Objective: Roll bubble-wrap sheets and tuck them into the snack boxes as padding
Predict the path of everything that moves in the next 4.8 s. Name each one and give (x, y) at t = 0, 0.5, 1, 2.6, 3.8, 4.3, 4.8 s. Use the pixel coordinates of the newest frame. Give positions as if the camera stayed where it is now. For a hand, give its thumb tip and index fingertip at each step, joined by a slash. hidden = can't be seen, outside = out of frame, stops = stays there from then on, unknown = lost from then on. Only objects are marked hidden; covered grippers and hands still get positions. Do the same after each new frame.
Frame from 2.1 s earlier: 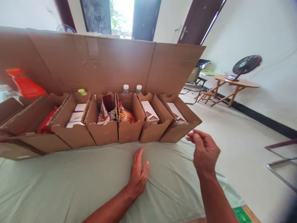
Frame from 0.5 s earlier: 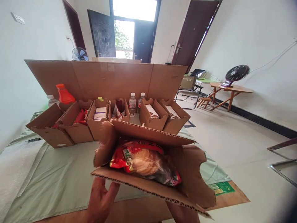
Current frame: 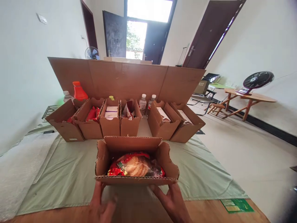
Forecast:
cardboard box with red cracker bag: (135, 162) (129, 140) (129, 137) stops
long bubble-wrap strip: hidden hidden hidden hidden (21, 164) (19, 165) (38, 180)
right hand: (153, 183)/(154, 165) (143, 154)/(146, 143) (143, 157)/(144, 148) (172, 129)/(172, 122) unknown

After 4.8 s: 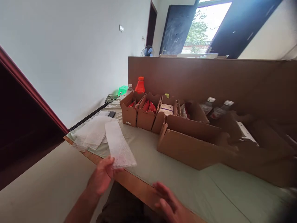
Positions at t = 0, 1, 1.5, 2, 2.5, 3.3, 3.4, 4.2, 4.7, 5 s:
long bubble-wrap strip: (119, 144) (162, 213) (173, 220) (177, 191) (189, 194) (187, 191) (187, 191) (174, 184) (168, 180) (168, 187)
left hand: (116, 157)/(117, 160) (128, 193)/(125, 187) (132, 189)/(129, 182) (137, 167)/(132, 157) (157, 179)/(159, 172) (169, 155)/(163, 145) (166, 153)/(159, 141) (144, 152)/(141, 148) (135, 156)/(132, 148) (135, 149)/(137, 143)
right hand: (162, 196)/(153, 182) outside/(211, 217) outside (244, 211)/(244, 202) (236, 215)/(228, 206) (211, 172)/(209, 161) (213, 175)/(211, 162) (222, 214)/(220, 209) (210, 211)/(209, 193) outside/(189, 218)

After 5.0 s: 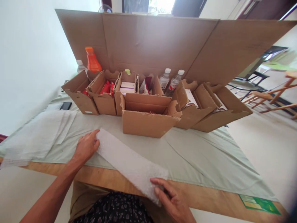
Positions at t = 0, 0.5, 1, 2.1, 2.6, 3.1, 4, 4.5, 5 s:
cardboard box with red cracker bag: (148, 116) (148, 116) (148, 116) (148, 116) (148, 116) (148, 116) (148, 116) (148, 116) (153, 123)
long bubble-wrap strip: (130, 164) (115, 153) (113, 145) (112, 144) (112, 148) (114, 158) (120, 163) (147, 162) (172, 117)
left hand: (97, 138)/(100, 131) (106, 170)/(116, 158) (106, 161)/(107, 147) (107, 158)/(109, 151) (106, 160)/(108, 156) (106, 168)/(109, 162) (116, 164)/(120, 158) (125, 126)/(121, 106) (126, 135)/(132, 131)
right hand: (154, 188)/(149, 181) (116, 210)/(112, 184) (127, 168)/(122, 156) (123, 165)/(116, 160) (124, 163)/(119, 156) (124, 166)/(119, 161) (128, 172)/(129, 156) (158, 167)/(156, 164) (183, 123)/(180, 114)

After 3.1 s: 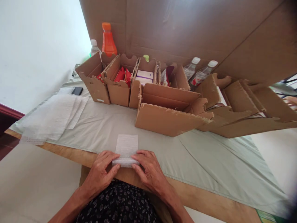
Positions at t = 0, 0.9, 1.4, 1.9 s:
cardboard box with red cracker bag: (169, 111) (169, 111) (169, 111) (173, 121)
long bubble-wrap strip: (126, 152) (134, 160) (163, 164) (209, 120)
left hand: (118, 161)/(121, 156) (130, 161)/(133, 154) (144, 122)/(143, 99) (142, 132)/(151, 129)
right hand: (135, 162)/(131, 156) (142, 171)/(142, 153) (175, 171)/(172, 167) (224, 129)/(222, 117)

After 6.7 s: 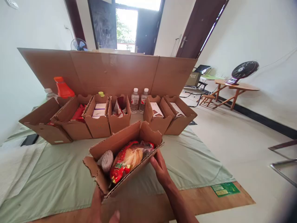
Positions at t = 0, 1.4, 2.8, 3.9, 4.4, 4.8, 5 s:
cardboard box with red cracker bag: (124, 159) (153, 129) (136, 114) stops
cardboard box with maroon and white snack pouch: (119, 113) (119, 113) (117, 115) (115, 163) (121, 170) (132, 164) (128, 163)
long bubble-wrap strip: (106, 161) (133, 140) hidden hidden hidden hidden hidden
right hand: (151, 155)/(147, 143) (166, 143)/(160, 134) (125, 123)/(123, 124) (146, 149)/(136, 148) (140, 189)/(142, 178) unknown

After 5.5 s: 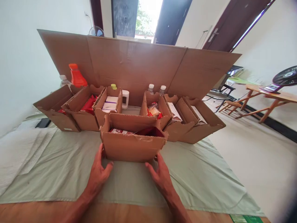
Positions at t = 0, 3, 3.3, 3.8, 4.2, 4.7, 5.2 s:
short bubble-wrap sheet: hidden (103, 197) (128, 185) (129, 180) (129, 180) (132, 179) (127, 197)
left hand: (111, 158)/(104, 144) (101, 206)/(110, 193) (97, 190)/(95, 180) (103, 160)/(94, 147) (110, 162)/(105, 160) (108, 173)/(107, 163) (106, 168)/(110, 165)
right hand: (147, 161)/(151, 150) (127, 190)/(126, 181) (153, 178)/(151, 169) (156, 160)/(159, 148) unknown

